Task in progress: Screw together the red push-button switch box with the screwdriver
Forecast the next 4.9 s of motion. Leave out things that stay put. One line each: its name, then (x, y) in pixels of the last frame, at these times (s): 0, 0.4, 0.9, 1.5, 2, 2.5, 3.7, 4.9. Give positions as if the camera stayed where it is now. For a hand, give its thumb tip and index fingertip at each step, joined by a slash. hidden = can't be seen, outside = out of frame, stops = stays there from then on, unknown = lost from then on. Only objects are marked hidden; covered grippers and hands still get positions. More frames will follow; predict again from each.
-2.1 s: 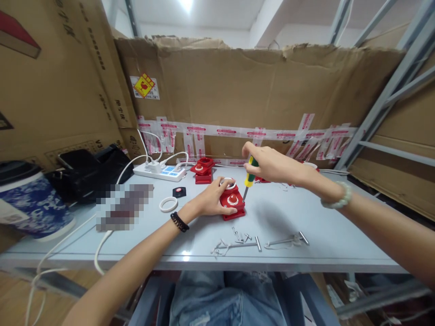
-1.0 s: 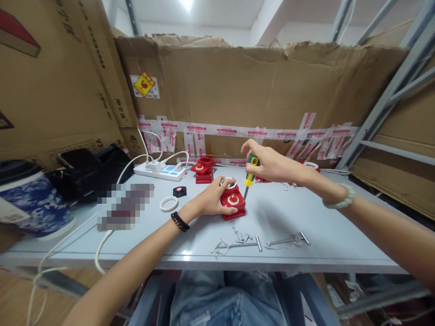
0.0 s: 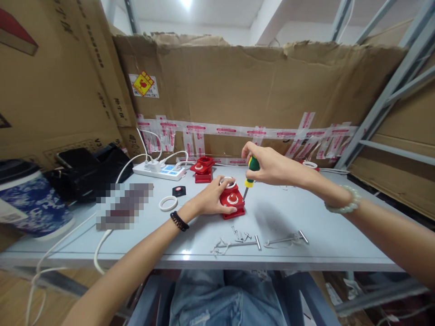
green and yellow screwdriver: (250, 178) (250, 175) (272, 214) (276, 221) (279, 219) (252, 178) (246, 183) (249, 182)
red switch box base: (233, 211) (233, 211) (233, 212) (232, 211) (234, 211) (225, 210) stops
white threaded ring: (230, 183) (230, 183) (230, 184) (229, 182) (227, 184) (221, 190) stops
left hand: (235, 212)/(237, 181) (235, 211)/(237, 182) (234, 212)/(237, 182) (234, 212)/(237, 181) (230, 218)/(237, 180) (233, 211)/(229, 185) (236, 211)/(230, 189) (235, 211)/(230, 190)
right hand: (250, 173)/(246, 162) (251, 168)/(245, 155) (238, 196)/(251, 199) (246, 210)/(248, 209) (245, 200)/(251, 204) (243, 152)/(249, 163) (229, 160)/(250, 166) (237, 169)/(241, 159)

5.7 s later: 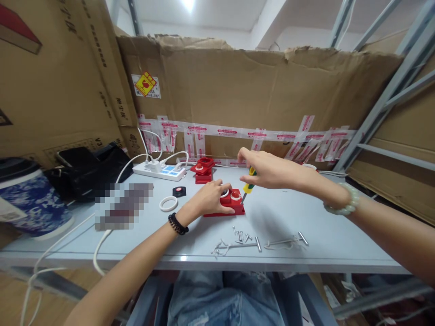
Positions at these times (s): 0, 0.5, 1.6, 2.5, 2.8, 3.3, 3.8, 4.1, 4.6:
green and yellow screwdriver: (249, 185) (248, 183) (246, 181) (248, 181) (251, 182) (250, 184) (249, 180) (254, 189) (254, 197)
left hand: (235, 212)/(230, 191) (235, 212)/(230, 191) (234, 212)/(230, 190) (235, 212)/(231, 191) (235, 212)/(230, 191) (235, 212)/(230, 191) (235, 212)/(230, 192) (234, 211)/(231, 191) (241, 215)/(241, 195)
right hand: (242, 177)/(240, 166) (241, 172)/(243, 166) (245, 179)/(239, 166) (245, 170)/(240, 163) (246, 169)/(247, 160) (249, 178)/(240, 162) (249, 169)/(243, 158) (251, 170)/(247, 168) (249, 179)/(246, 176)

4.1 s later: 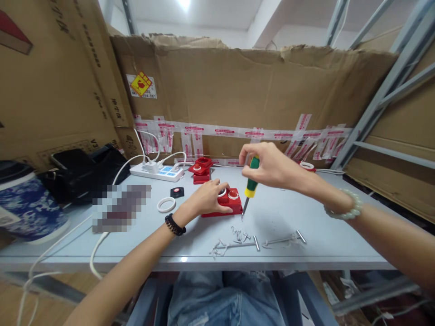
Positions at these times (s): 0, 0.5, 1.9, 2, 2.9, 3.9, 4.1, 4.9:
green and yellow screwdriver: (251, 188) (251, 197) (275, 202) (275, 205) (286, 197) (285, 203) (280, 207) (283, 216)
red switch box cover with button: (227, 196) (228, 197) (229, 183) (232, 183) (256, 169) (250, 176) (245, 182) (246, 181)
white threaded ring: (220, 191) hidden (219, 178) (222, 179) (247, 162) (241, 170) (235, 179) (235, 178)
left hand: (232, 211)/(229, 191) (239, 215)/(239, 195) (224, 187)/(222, 172) (227, 188)/(226, 172) (196, 181)/(194, 179) (205, 183)/(206, 176) (234, 187)/(238, 169) (241, 177)/(235, 172)
right hand: (248, 169)/(244, 167) (246, 179)/(244, 175) (242, 197)/(242, 162) (242, 200)/(239, 167) (259, 179)/(263, 163) (255, 188)/(257, 169) (250, 195)/(251, 172) (250, 193)/(251, 168)

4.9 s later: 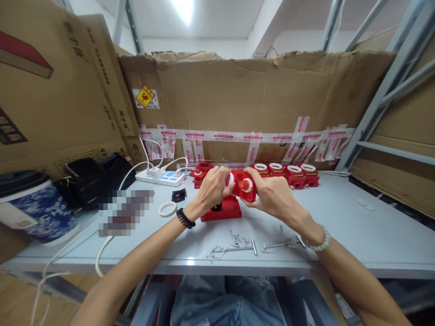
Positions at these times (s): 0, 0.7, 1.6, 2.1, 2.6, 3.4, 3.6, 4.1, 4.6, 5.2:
red switch box cover with button: (241, 185) (235, 185) (235, 182) (231, 184) (235, 186) (230, 184) (236, 182) stops
white threaded ring: (230, 182) (225, 181) (224, 177) (220, 181) (224, 184) (221, 182) (225, 179) (220, 178) (225, 178) (213, 176)
left hand: (235, 181)/(231, 177) (228, 185)/(226, 172) (227, 183)/(225, 170) (222, 177)/(219, 177) (226, 190)/(225, 173) (221, 175)/(217, 184) (227, 187)/(226, 172) (223, 174)/(219, 176) (229, 188)/(228, 169) (209, 167)/(217, 179)
right hand: (245, 197)/(246, 172) (242, 195)/(242, 172) (239, 193)/(240, 171) (239, 193)/(235, 175) (241, 195)/(240, 173) (239, 193)/(235, 175) (241, 193)/(242, 171) (240, 190)/(237, 172) (240, 191)/(241, 170) (241, 187)/(238, 171)

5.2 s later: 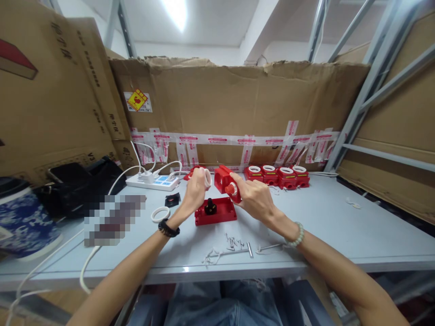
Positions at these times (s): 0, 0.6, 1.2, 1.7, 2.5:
red switch box base: (215, 212) (215, 212) (215, 212) (215, 211) (225, 206)
white threaded ring: (207, 178) (162, 208) (168, 209) stops
left hand: (203, 169)/(211, 182) (170, 208)/(176, 200) (179, 205)/(185, 196) (205, 222)/(210, 187) (223, 204)/(227, 182)
right hand: (235, 188)/(232, 173) (237, 190)/(240, 168) (235, 193)/(240, 168) (236, 195)/(239, 169) (231, 200)/(234, 176)

